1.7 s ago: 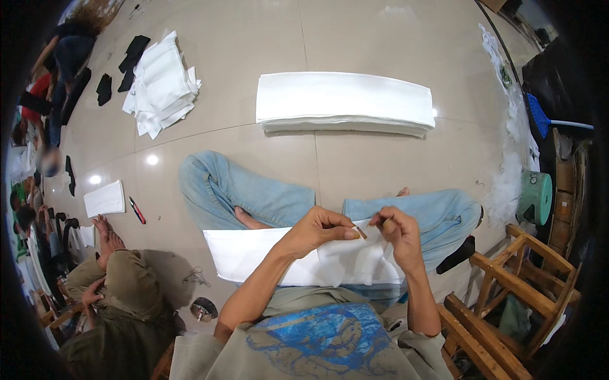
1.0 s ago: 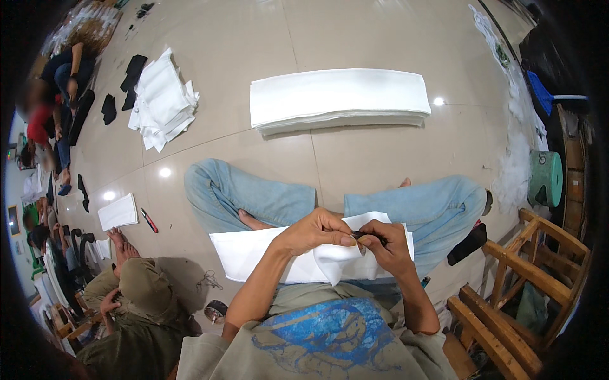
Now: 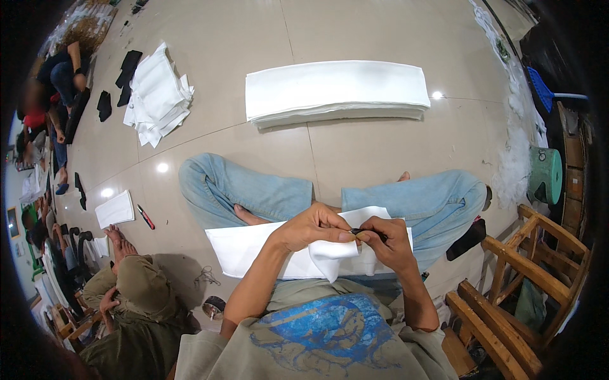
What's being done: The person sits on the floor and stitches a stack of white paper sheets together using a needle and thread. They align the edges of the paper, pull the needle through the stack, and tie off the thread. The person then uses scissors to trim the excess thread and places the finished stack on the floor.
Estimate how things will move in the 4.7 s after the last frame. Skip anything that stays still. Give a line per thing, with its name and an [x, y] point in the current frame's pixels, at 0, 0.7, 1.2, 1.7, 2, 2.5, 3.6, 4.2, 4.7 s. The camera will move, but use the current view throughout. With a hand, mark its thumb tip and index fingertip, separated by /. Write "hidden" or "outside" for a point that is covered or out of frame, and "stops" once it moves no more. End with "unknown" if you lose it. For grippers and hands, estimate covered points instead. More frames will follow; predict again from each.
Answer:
red and black thread snips: [364, 232] [379, 174] [368, 166] [368, 166] [368, 166] [368, 166] [368, 166] [374, 138] [368, 142]
long white strip: [338, 251] [364, 245] [359, 242] [333, 219] [330, 152] [328, 96] [332, 83] stops
left hand: [348, 239]/[354, 238] [377, 218]/[377, 214] [331, 265]/[327, 242] [231, 231]/[235, 226] [222, 148]/[231, 153] [208, 89]/[215, 116] [245, 129]/[273, 123] [250, 158]/[278, 151] [315, 130]/[316, 134]
right hand: [356, 234]/[361, 234] [375, 174]/[379, 163] [429, 236]/[427, 221] [479, 187]/[473, 187] [465, 151]/[462, 155] [452, 99]/[449, 102] [389, 125]/[391, 114] [374, 146]/[380, 142] [370, 146]/[377, 143]

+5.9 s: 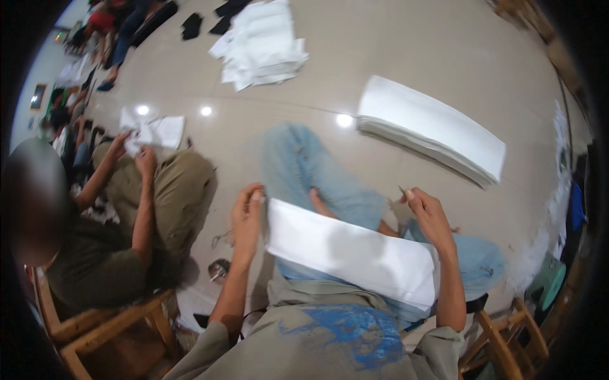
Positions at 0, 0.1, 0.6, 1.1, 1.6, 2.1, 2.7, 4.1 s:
red and black thread snips: [405, 194] [396, 195] [346, 201] [296, 206] [292, 206] [292, 205] [442, 204] [452, 210]
bundle of long white strips: [350, 253] [346, 249] [343, 256] [346, 256] [348, 258] [348, 258] [348, 253] [339, 265]
left hand: [259, 196]/[259, 184] [264, 202]/[265, 192] [279, 206]/[278, 200] [274, 208]/[278, 204] [277, 210]/[280, 205] [277, 210]/[281, 205] [270, 211]/[267, 208] [269, 222]/[267, 221]
right hand: [410, 192]/[407, 205] [381, 202]/[381, 213] [301, 210]/[308, 213] [286, 210]/[298, 214] [286, 208]/[298, 216] [291, 202]/[299, 212] [441, 211]/[447, 206] [412, 275]/[419, 272]

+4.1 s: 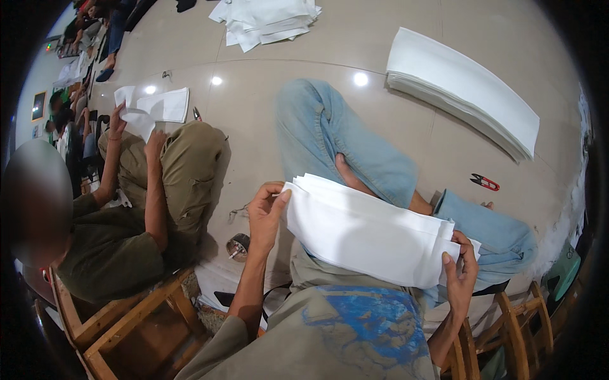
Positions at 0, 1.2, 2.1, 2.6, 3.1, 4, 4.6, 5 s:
bundle of long white strips: [366, 237] [398, 237] [386, 236] [371, 230] [375, 229] [386, 230] stops
left hand: [289, 193]/[288, 193] [287, 199]/[282, 206] [294, 189]/[290, 192] [282, 193]/[276, 194] [279, 188]/[273, 190] [303, 200]/[296, 198] [310, 198]/[306, 199] [308, 196]/[304, 201]
right hand: [446, 254]/[452, 250] [478, 264]/[490, 259] [463, 261]/[471, 254] [434, 265]/[438, 257] [416, 255]/[421, 248] [476, 260]/[479, 260] [480, 259]/[479, 267] [483, 257]/[480, 272]

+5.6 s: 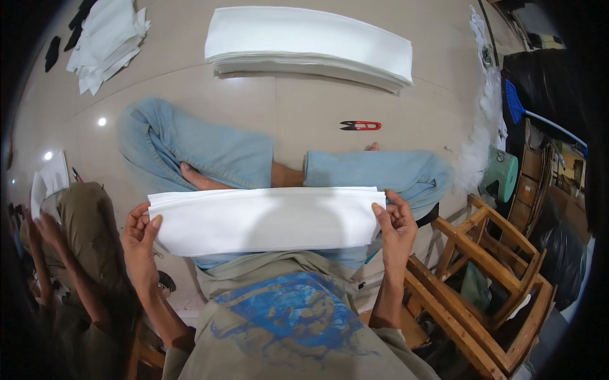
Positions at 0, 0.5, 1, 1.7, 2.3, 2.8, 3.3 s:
bundle of long white strips: [268, 221] [272, 193] [324, 16] [312, 33] stops
long white strip: hidden [272, 223] [272, 223] [272, 223] [247, 221] [243, 224] [247, 223]
left hand: [156, 218]/[150, 206] [137, 208]/[137, 202] outside/[190, 0] [145, 91]/[136, 85] [160, 211]/[163, 215] [169, 219]/[165, 227] [164, 216]/[165, 219]
right hand: [376, 207]/[385, 194] [394, 201]/[401, 207] [446, 42]/[447, 52] [417, 113]/[417, 122] [360, 219]/[373, 216] [364, 221]/[376, 224] [366, 223]/[376, 218]

